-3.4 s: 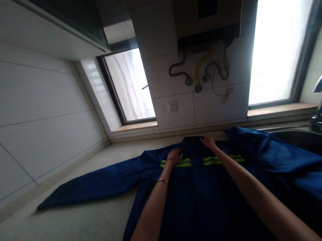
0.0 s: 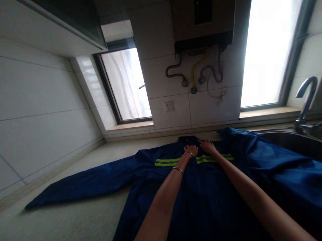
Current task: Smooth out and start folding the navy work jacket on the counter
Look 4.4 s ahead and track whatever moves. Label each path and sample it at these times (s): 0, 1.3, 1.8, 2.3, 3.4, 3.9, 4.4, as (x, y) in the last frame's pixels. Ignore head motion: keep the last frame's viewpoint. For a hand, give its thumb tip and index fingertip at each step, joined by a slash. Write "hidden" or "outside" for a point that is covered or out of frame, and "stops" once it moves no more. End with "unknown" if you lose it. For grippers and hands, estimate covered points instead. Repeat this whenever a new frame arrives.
navy work jacket with yellow stripes: (191, 187) (192, 192) (193, 196) (193, 196) (194, 190) (194, 195) (196, 201)
right hand: (201, 146)/(199, 140) (190, 152)/(193, 145) (194, 147)/(198, 141) (202, 160)/(204, 153) (195, 149)/(198, 144) unknown

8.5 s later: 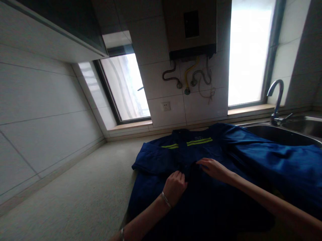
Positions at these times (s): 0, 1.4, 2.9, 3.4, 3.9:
left hand: (187, 182)/(186, 179) (191, 180)/(192, 181) unknown
right hand: (202, 167)/(196, 165) (197, 163)/(193, 163) (199, 153)/(195, 157) (198, 156)/(194, 158) (198, 159)/(194, 160)

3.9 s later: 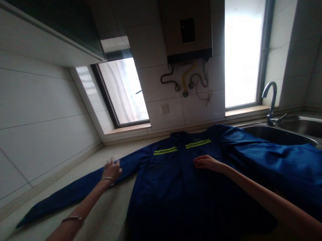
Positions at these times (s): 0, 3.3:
left hand: (121, 168)/(121, 162) (147, 167)/(152, 163)
right hand: (198, 161)/(195, 162) (211, 156)/(204, 153)

